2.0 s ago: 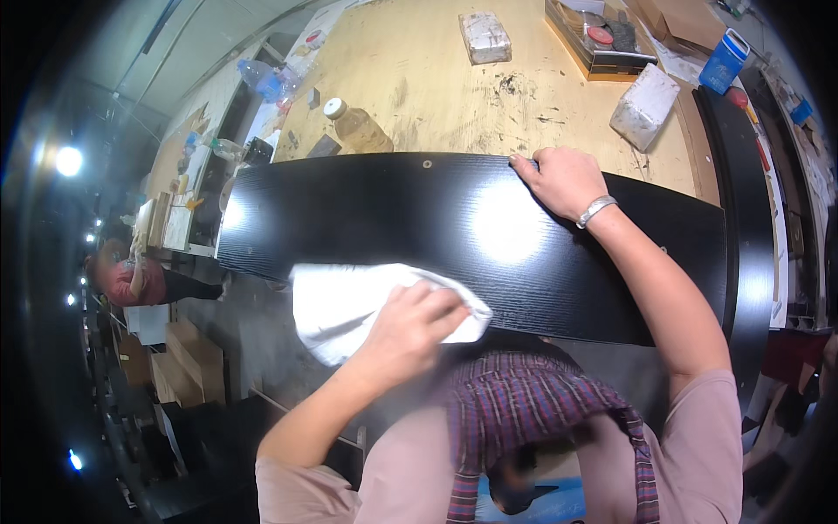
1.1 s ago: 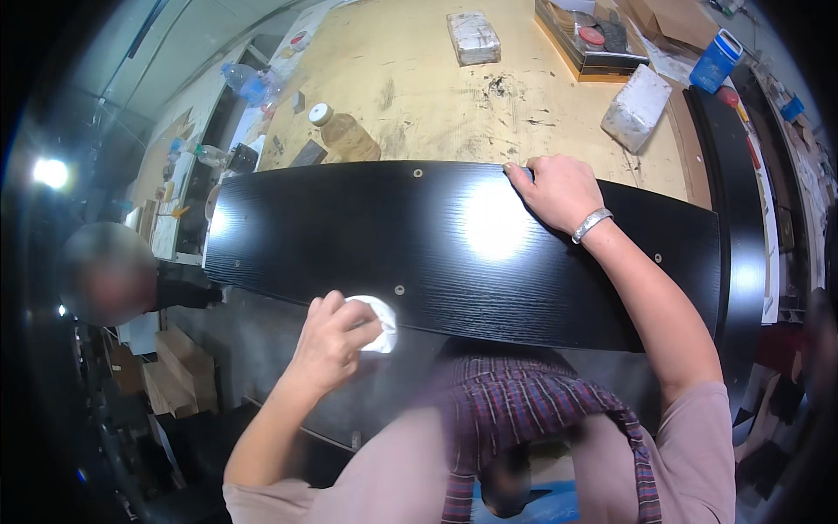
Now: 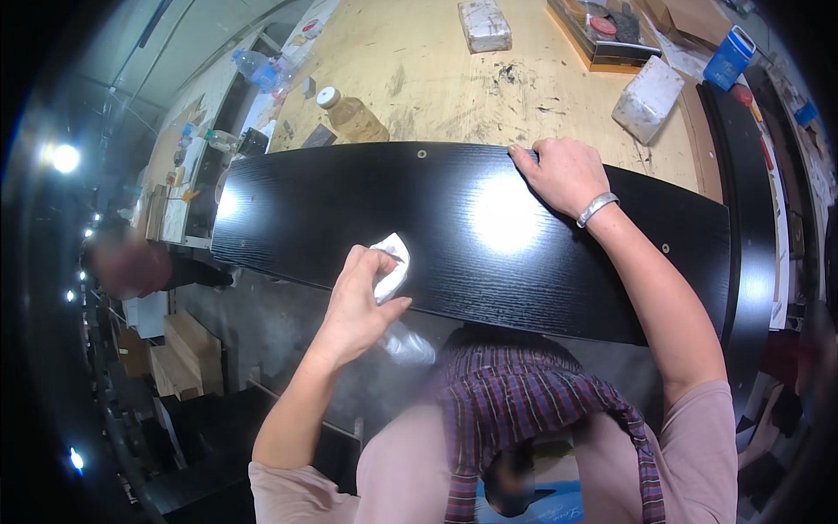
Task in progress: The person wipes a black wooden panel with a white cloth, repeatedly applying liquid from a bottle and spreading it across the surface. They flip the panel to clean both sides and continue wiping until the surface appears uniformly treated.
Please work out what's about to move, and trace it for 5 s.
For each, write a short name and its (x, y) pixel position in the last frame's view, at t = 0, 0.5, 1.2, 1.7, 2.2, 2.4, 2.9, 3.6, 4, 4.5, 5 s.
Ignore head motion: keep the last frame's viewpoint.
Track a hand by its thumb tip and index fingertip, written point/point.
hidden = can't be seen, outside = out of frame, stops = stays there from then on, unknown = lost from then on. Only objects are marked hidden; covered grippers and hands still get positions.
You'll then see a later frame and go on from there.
white cloth: (392, 269) (394, 267) (315, 276) (343, 281) (344, 225) (325, 242) (327, 247) (316, 234) (342, 248) (296, 249) (281, 224)
left hand: (406, 304)/(390, 272) (404, 304)/(391, 272) (328, 283)/(308, 262) (355, 291)/(336, 261) (346, 201)/(339, 188) (372, 185)/(370, 168) (380, 193)/(394, 174) (363, 181)/(385, 173) (421, 227)/(431, 209) (256, 219)/(270, 196) (264, 203)/(275, 186)

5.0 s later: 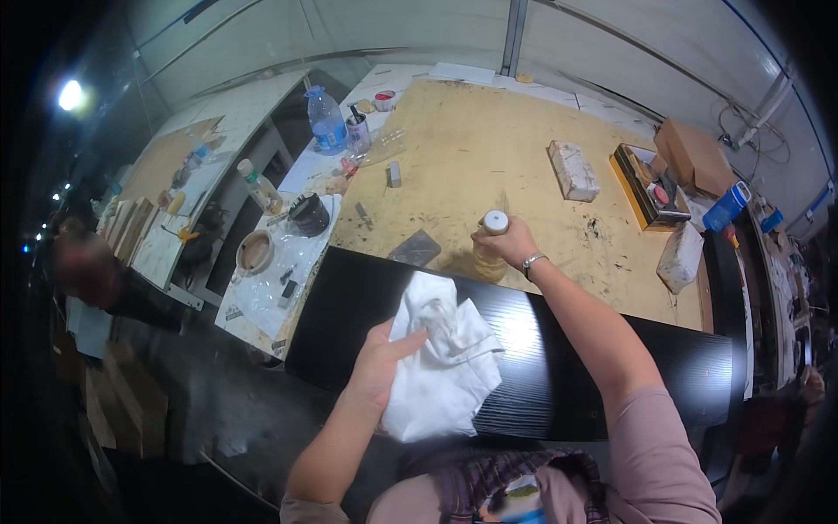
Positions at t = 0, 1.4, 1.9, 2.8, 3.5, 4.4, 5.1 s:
white cloth: (440, 360) (426, 352) (400, 359) (377, 308) (453, 390) (621, 386) (663, 385)
white-capped bottle of amber liquid: (491, 249) (490, 232) (525, 246) stops
left hand: (416, 329)/(423, 308) (390, 313)/(404, 293) (414, 381)/(416, 349) (429, 349)/(418, 308) (494, 453)/(519, 430) (596, 442)/(640, 424) (645, 436)/(674, 424)
right hand: (473, 243)/(483, 233) (459, 244)/(462, 229) (509, 235)/(517, 227) (569, 308)/(576, 324) (568, 301)/(576, 320) (665, 301)/(667, 304) (702, 323)/(698, 335)

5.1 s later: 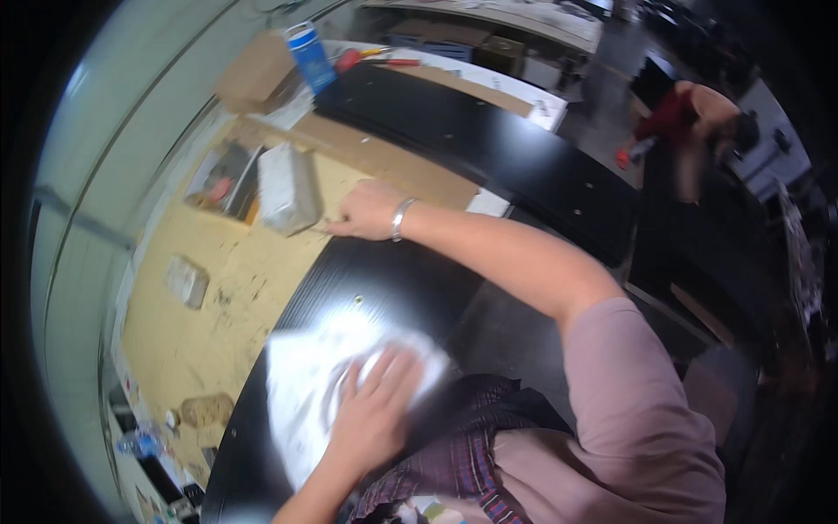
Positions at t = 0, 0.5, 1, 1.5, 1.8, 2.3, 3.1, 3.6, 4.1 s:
white cloth: (334, 380) (374, 320) (396, 287) (380, 295) (386, 293) (395, 267) (412, 242) hidden hidden
left hand: (401, 415)/(417, 366) (446, 353)/(474, 300) (478, 312)/(501, 259) (472, 292)/(477, 248) (457, 290)/(466, 249) (434, 277)/(443, 235) (433, 301)/(437, 264) (417, 319)/(427, 288) unknown
right hand: (326, 232)/(357, 227) (333, 224)/(357, 225) (350, 200)/(348, 202) (350, 206)/(351, 220) (357, 181)/(359, 184) (644, 433)/(634, 434) (622, 280)/(615, 285) (627, 225)/(618, 229) (636, 225)/(632, 226)

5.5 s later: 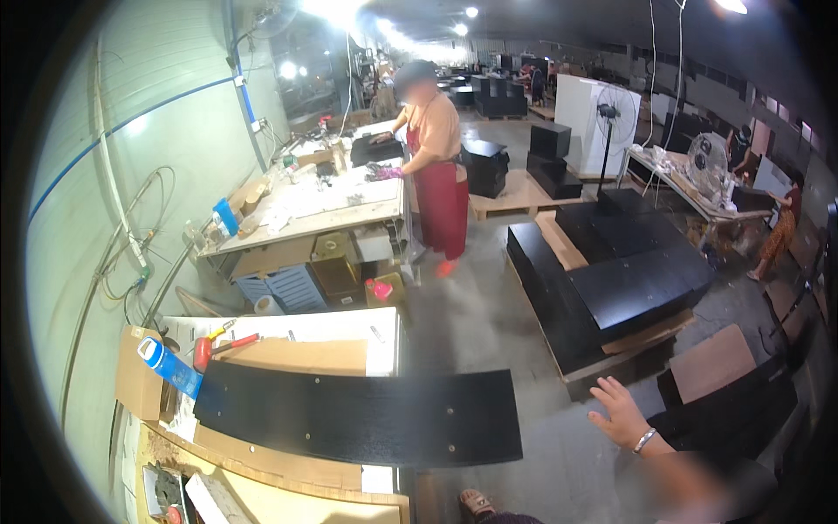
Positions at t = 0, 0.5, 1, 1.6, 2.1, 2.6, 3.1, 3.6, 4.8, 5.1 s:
right hand: (588, 417)/(594, 391) (551, 374)/(554, 362) (691, 437)/(695, 434) (600, 453)/(606, 453) (661, 455)/(664, 455) (381, 459)/(372, 451) outside outside outside outside

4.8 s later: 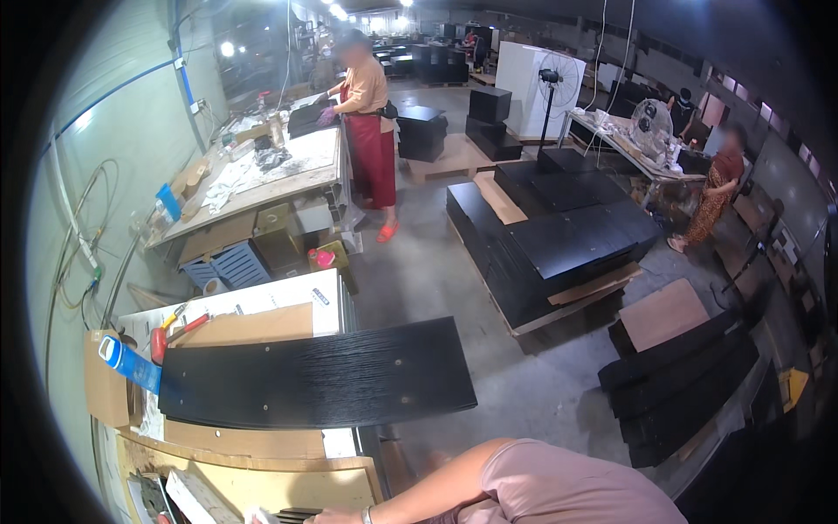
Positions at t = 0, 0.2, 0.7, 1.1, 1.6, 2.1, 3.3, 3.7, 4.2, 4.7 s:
white cloth: (259, 517) outside hidden outside outside hidden hidden hidden outside outside
left hand: outside/(263, 522) outside unknown
right hand: outside outside outside/(296, 518) outside outside outside/(266, 519) outside/(260, 512) outside/(256, 507) outside/(258, 510) outside/(260, 514)

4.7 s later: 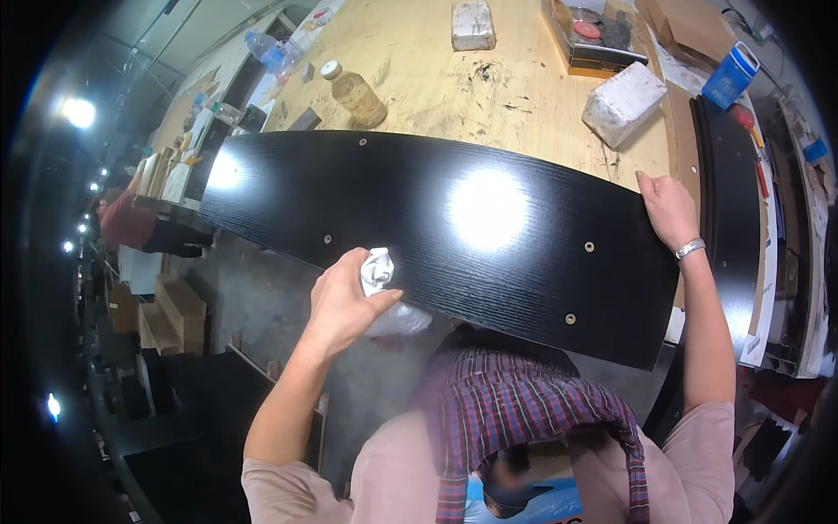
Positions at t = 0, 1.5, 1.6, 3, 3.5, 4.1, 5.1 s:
white cloth: (380, 278) (437, 308) (426, 308) (264, 217) (270, 214) (237, 234) (362, 296)
white-capped bottle of amber liquid: (355, 96) (355, 96) (355, 96) (290, 102) (270, 104) (359, 95) (347, 97)
left hand: (393, 295)/(373, 269) (424, 335)/(453, 321) (402, 329)/(429, 317) (249, 183)/(262, 171) (254, 176)/(268, 165) (219, 227)/(237, 210) (362, 286)/(349, 257)
right hand: (638, 172)/(652, 205) (638, 172)/(652, 205) (641, 173)/(655, 207) (308, 122)/(305, 112) (283, 149)/(288, 143) (362, 87)/(376, 76) (410, 140)/(447, 140)

